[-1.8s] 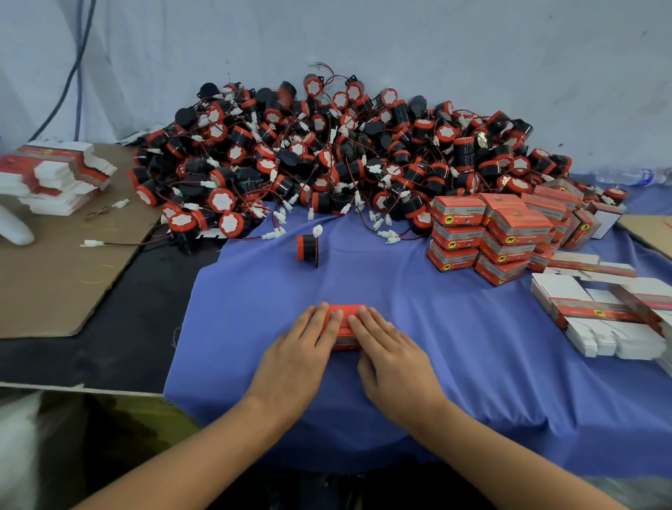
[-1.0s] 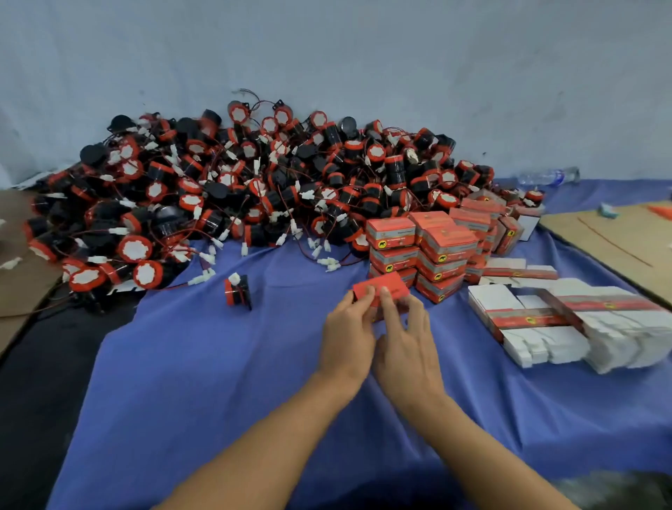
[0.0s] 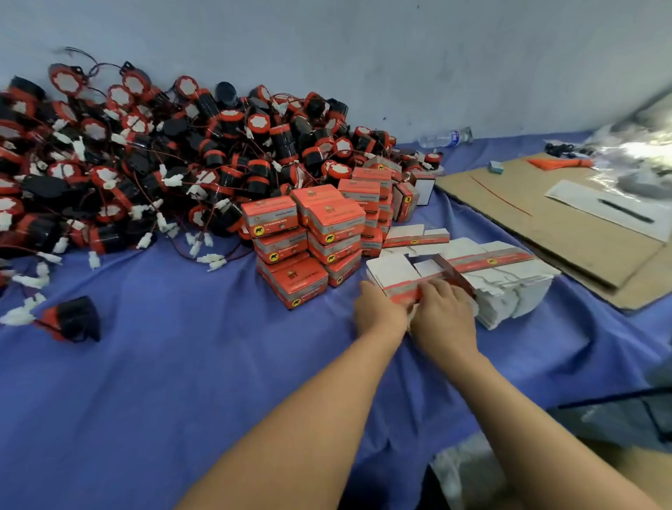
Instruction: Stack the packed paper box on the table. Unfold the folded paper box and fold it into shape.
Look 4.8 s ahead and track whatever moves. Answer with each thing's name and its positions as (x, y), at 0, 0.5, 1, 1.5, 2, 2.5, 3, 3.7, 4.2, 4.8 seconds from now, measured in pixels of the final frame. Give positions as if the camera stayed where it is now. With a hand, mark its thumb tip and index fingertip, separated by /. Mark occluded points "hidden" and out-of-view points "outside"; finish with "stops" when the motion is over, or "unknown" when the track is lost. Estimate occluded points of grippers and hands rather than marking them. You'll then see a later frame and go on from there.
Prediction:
red paper box: (407, 286) (393, 278) (124, 365) outside outside outside outside outside outside outside
left hand: (409, 297)/(383, 291) (374, 292)/(370, 288) (107, 475)/(61, 367) outside outside outside outside outside outside outside
right hand: (415, 303)/(423, 289) (381, 282)/(396, 276) (151, 342)/(155, 324) (3, 424)/outside outside outside outside outside outside outside/(8, 435)

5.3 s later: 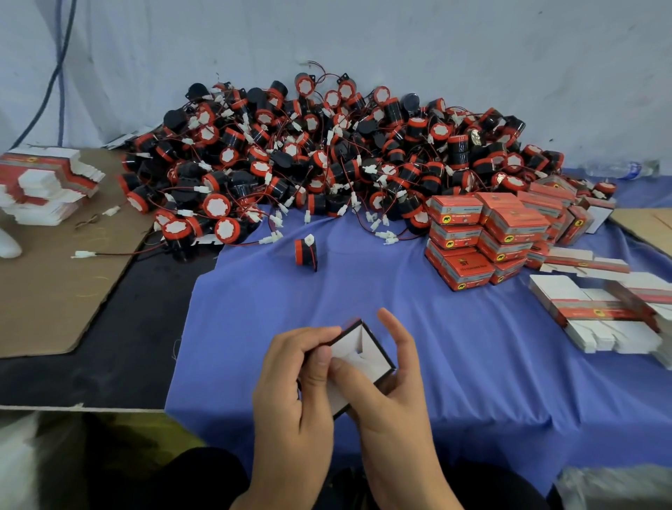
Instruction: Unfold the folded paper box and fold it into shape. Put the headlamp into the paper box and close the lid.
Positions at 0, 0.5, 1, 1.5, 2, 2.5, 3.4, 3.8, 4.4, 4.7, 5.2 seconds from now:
red paper box: (352, 366) (346, 363) (339, 297) (344, 338) (344, 338) (344, 338) (343, 338) (342, 323) (340, 330) stops
red and black headlamp: (306, 252) (306, 252) (306, 252) (306, 252) (309, 246) (312, 222) (339, 337) hidden hidden hidden hidden
left hand: (323, 339)/(338, 329) (311, 339)/(328, 323) (317, 330)/(310, 290) (284, 338)/(289, 300) (300, 269)/(301, 234) (321, 240)/(309, 214) (355, 346)/(332, 336) (322, 369)/(328, 346) (341, 359)/(340, 332) (329, 360)/(340, 352) (329, 356)/(313, 334)
right hand: (324, 375)/(363, 313) (328, 374)/(371, 303) (344, 331)/(400, 258) (403, 309)/(382, 307) (308, 258)/(305, 242) (347, 218)/(344, 221) (357, 306)/(374, 318) (334, 312)/(331, 317) (321, 322)/(324, 333) (324, 332)/(334, 347) (324, 342)/(313, 350)

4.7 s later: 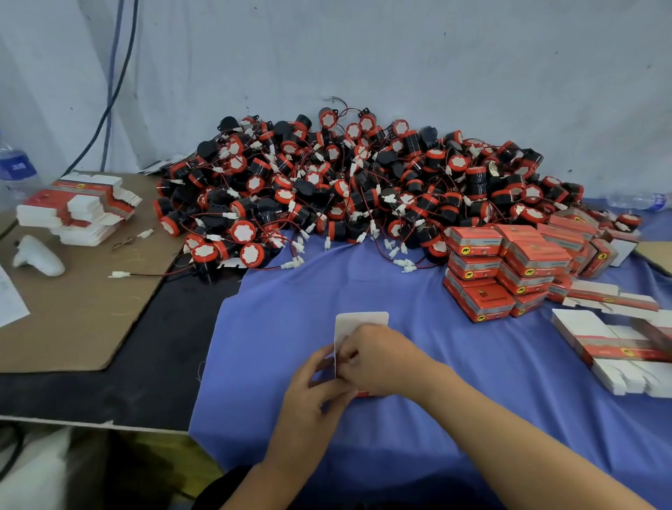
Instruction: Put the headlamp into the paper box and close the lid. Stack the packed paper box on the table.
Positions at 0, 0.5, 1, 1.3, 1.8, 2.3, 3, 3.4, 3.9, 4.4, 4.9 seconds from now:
red paper box: (360, 360) (359, 358) (360, 363) (358, 365) (354, 369) (353, 373) (385, 355) (489, 277) (486, 282) stops
red paper box: (614, 349) (614, 349) (614, 349) (614, 349) (614, 349) (614, 349) (614, 349) (614, 349) (614, 349) (574, 346) (539, 314)
left hand: (348, 389)/(360, 382) (349, 386)/(334, 363) (350, 385)/(349, 362) (342, 367)/(333, 345) (342, 376)/(343, 345) (339, 382)/(344, 355) (373, 362)/(372, 332) (482, 282)/(479, 272) (565, 319)/(586, 302) (602, 348)/(581, 339) (563, 329)/(561, 294)
right hand: (344, 361)/(354, 376) (345, 372)/(333, 379) (387, 353)/(392, 346) (376, 361)/(377, 338) (367, 382)/(366, 352) (367, 384)/(356, 358) (411, 398)/(401, 345) (498, 313)/(502, 277) (579, 321)/(583, 278) (624, 359)/(609, 335) (570, 307)/(573, 309)

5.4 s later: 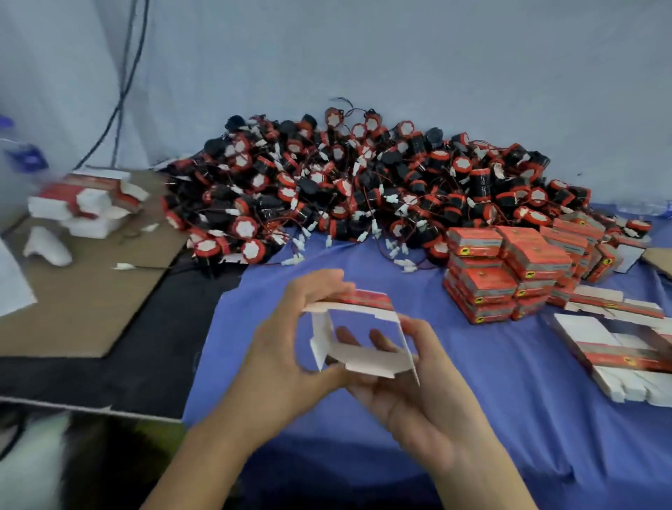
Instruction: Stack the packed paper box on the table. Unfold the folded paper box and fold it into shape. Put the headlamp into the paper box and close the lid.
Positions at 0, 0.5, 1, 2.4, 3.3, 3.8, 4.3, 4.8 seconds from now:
red paper box: (360, 336) (329, 370) (344, 373) (340, 384) (355, 378) (374, 387) (373, 337) (361, 364)
left hand: (374, 364)/(341, 271) (331, 421)/(336, 322) (308, 419)/(327, 313) (328, 399)/(325, 348) (332, 375)/(334, 351) (332, 387)/(345, 362) (363, 375)/(351, 324) (345, 384)/(340, 348)
right hand: (381, 318)/(370, 329) (361, 362)/(341, 343) (361, 372)/(353, 355) (381, 399)/(364, 391) (354, 388)/(406, 337) (360, 407)/(411, 337) (354, 390)/(409, 299) (373, 392)/(378, 371)

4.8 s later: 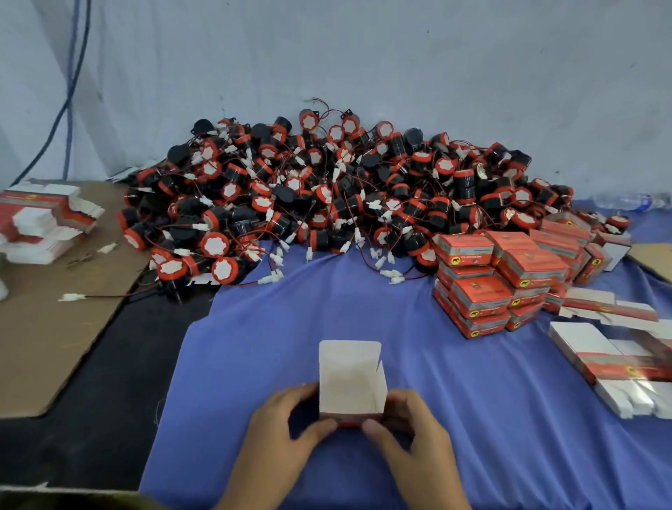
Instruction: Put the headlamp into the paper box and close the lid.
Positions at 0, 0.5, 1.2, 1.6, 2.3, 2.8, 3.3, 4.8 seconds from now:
red paper box: (352, 391) (358, 392) (358, 392) (358, 392) (347, 375) (344, 376) (349, 366) (345, 395)
red and black headlamp: (319, 241) (319, 241) (334, 232) (331, 259) (344, 381) (335, 383) hidden hidden
left hand: (335, 426)/(327, 383) (313, 255)/(307, 239) (338, 237)/(328, 234) (338, 275)/(332, 247) (354, 399)/(351, 389) (322, 451)/(345, 393) (337, 441)/(351, 392) (323, 402)/(312, 397)
right hand: (368, 431)/(372, 408) (341, 252)/(343, 236) (333, 224)/(339, 211) (415, 226)/(403, 225) (372, 359)/(380, 367) (359, 343)/(371, 352) (318, 371)/(329, 375) (363, 405)/(357, 374)

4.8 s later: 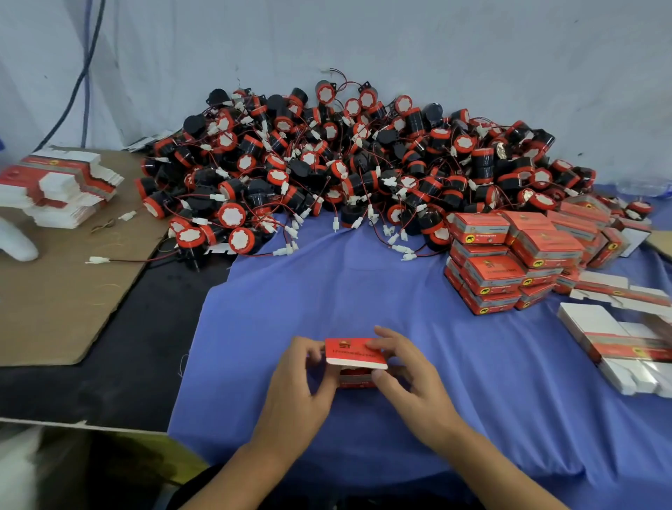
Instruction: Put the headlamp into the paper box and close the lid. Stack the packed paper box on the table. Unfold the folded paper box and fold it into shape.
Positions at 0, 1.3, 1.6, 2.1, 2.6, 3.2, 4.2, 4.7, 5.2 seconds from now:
red paper box: (355, 362) (354, 363) (361, 362) (386, 348) (504, 249) stops
red paper box: (621, 348) (621, 348) (621, 348) (621, 348) (621, 348) (584, 338) (489, 284) (342, 369) (332, 401)
left hand: (336, 365)/(327, 359) (339, 370)/(348, 349) (328, 385)/(348, 353) (364, 366)/(375, 334) (489, 256)/(492, 243) (616, 336)/(607, 319) (534, 374)/(484, 263) (354, 435)/(333, 326) (289, 369)/(327, 330)
right hand: (374, 369)/(368, 341) (378, 376)/(367, 347) (377, 383)/(369, 359) (404, 390)/(402, 340) (495, 280)/(516, 243) (622, 343)/(617, 321) (581, 284)/(553, 261) (383, 326)/(355, 330) (337, 373)/(328, 361)

